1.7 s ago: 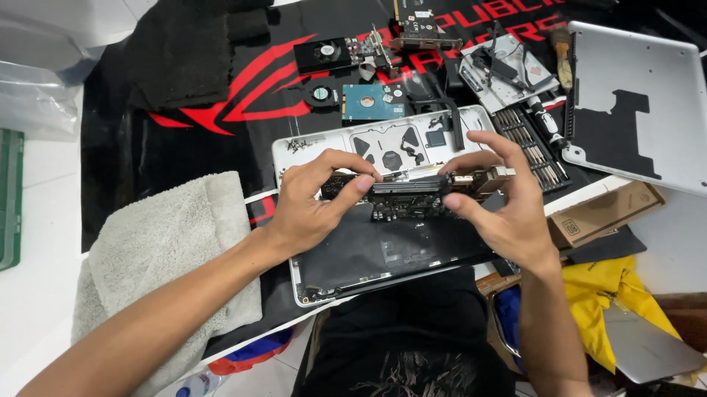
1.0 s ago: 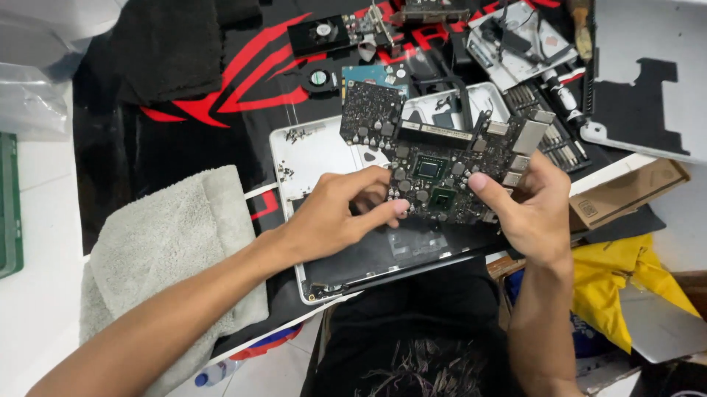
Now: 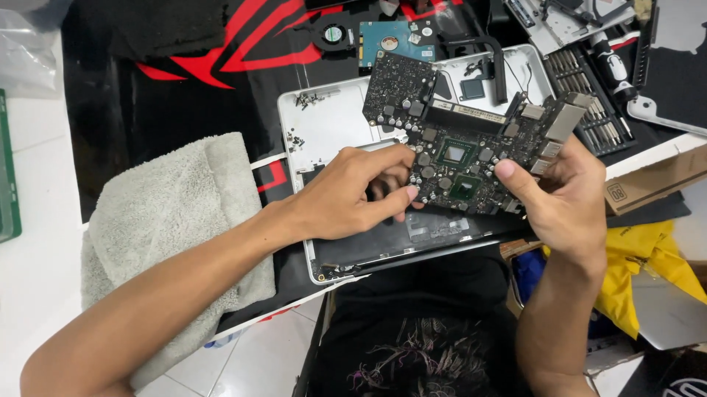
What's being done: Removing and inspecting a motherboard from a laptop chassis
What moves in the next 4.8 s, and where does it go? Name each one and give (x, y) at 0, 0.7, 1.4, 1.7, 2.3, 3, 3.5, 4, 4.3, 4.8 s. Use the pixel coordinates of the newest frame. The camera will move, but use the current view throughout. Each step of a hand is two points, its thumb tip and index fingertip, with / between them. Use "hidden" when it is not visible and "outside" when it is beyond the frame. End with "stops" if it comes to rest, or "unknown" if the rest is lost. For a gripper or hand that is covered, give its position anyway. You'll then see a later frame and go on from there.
black laptop motherboard: (461, 147) (454, 156) (446, 166) (465, 161) (463, 170) (457, 174) stops
left hand: (414, 191)/(401, 189) (418, 175)/(398, 197) (415, 166)/(378, 209) (417, 164)/(404, 193) (386, 126)/(388, 122) (401, 138)/(404, 131) (396, 131)/(407, 128) stops
right hand: (501, 163)/(515, 126) (494, 170)/(507, 137) (488, 180)/(500, 148) (510, 170)/(519, 144) (525, 152)/(524, 146) (513, 156)/(513, 118) (509, 256)/(558, 250) outside outside/(465, 377) (509, 368)/(469, 343)

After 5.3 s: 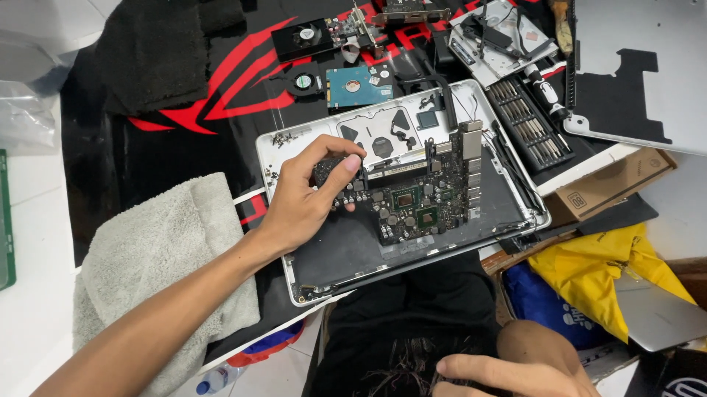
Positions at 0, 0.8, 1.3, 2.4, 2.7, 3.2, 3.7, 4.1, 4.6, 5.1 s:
left hand: (355, 161)/(364, 156) (357, 165)/(366, 158) (357, 164)/(357, 161) (362, 164)/(368, 164) (361, 165)/(366, 161) (366, 167)/(365, 164) (365, 168)/(369, 162) (370, 171)/(379, 170) (371, 174)/(379, 174) (373, 177)/(379, 176)
right hand: (460, 356)/(444, 357) (438, 142)/(503, 75) (441, 159)/(469, 120) (445, 163)/(479, 123) (444, 164)/(480, 123) (445, 170)/(482, 128) (448, 168)/(484, 130) (445, 167)/(478, 127) stops

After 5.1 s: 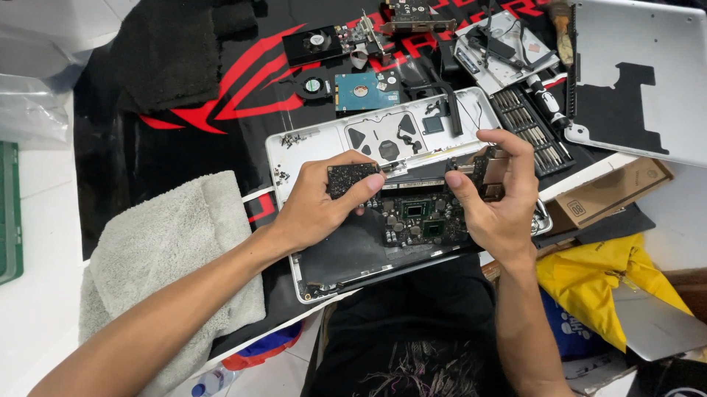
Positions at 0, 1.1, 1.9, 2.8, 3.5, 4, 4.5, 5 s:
black laptop motherboard: (419, 204) (427, 202) (399, 179) (414, 173) (432, 153) stops
left hand: (383, 178)/(389, 177) (380, 207)/(383, 191) (365, 162)/(369, 151) (387, 190)/(383, 141) (384, 185)/(379, 176) stops
right hand: (451, 170)/(486, 132) (469, 170)/(508, 151) (452, 181)/(466, 157) (443, 185)/(439, 165) (457, 170)/(462, 148) stops

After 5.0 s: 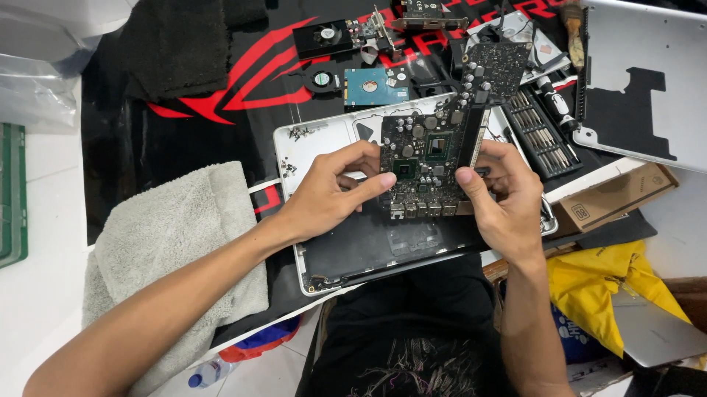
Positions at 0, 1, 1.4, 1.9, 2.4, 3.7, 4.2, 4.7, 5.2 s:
left hand: (393, 180)/(387, 172) (393, 180)/(387, 172) (392, 180)/(388, 171) (389, 175)/(387, 172) (387, 173)/(390, 184) (383, 198)/(388, 185) (385, 200)/(391, 182) (385, 192)/(392, 175) (384, 206)/(395, 163)
right hand: (461, 169)/(469, 145) (461, 169)/(469, 146) (460, 170)/(467, 146) (462, 170)/(468, 146) (476, 168)/(476, 148) (470, 168)/(472, 149) (472, 168)/(472, 148) (471, 165)/(473, 140) (467, 166)/(478, 134)

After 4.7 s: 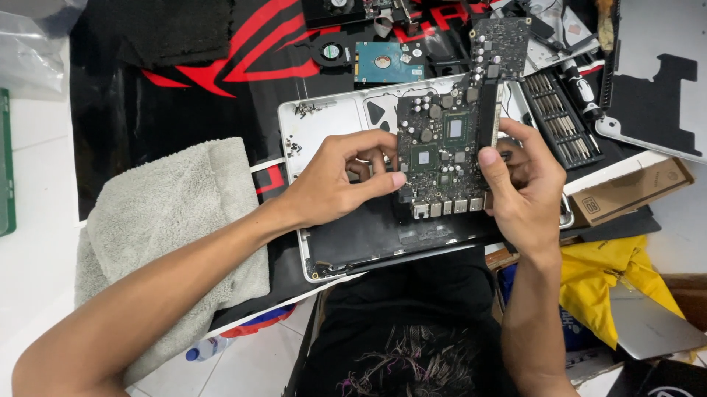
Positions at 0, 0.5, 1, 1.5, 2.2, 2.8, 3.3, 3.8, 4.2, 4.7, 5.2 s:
black laptop motherboard: (460, 133) (462, 128) (458, 121) (451, 128) (456, 118) (471, 119) (485, 131) (482, 129) (459, 144) (452, 150) (444, 156)
left hand: (399, 177)/(407, 159) (397, 191)/(411, 145) (392, 174)/(406, 136) (394, 168)/(403, 148) (392, 171)/(400, 133) (396, 178)/(401, 117) (398, 178)/(412, 130) (398, 182)/(411, 130) (401, 165)/(389, 173) (400, 161)/(383, 182) (404, 162)/(395, 167)
right hand: (493, 151)/(496, 124) (487, 152)/(502, 117) (472, 183)/(505, 126) (475, 219)/(491, 143) (447, 211)/(514, 122) (486, 168)/(524, 115) (498, 157)/(531, 130) (497, 157)/(520, 127) (500, 165)/(504, 131) (497, 168)/(497, 138) (494, 171)/(492, 140)

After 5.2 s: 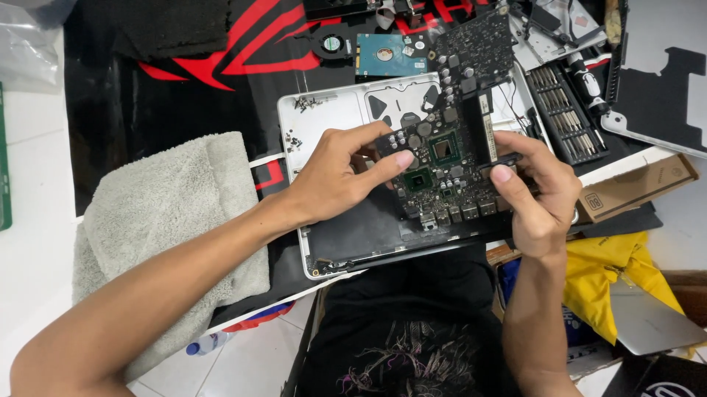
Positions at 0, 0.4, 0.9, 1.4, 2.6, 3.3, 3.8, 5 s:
black laptop motherboard: (449, 151) (441, 153) (427, 128) (439, 154) (439, 155) (436, 154) (430, 147) (431, 149)
left hand: (407, 158)/(398, 163) (405, 162)/(408, 135) (403, 158)/(388, 147) (410, 182)/(366, 197) (400, 213)/(389, 200) (412, 219)/(386, 203) (416, 204)/(374, 195) (394, 153)/(368, 202)
right hand: (499, 168)/(497, 135) (507, 167)/(511, 134) (488, 170)/(490, 184) (523, 151)/(528, 187) (522, 151)/(522, 186) (520, 151)/(523, 186) (507, 152)/(515, 187) (509, 153)/(518, 187)

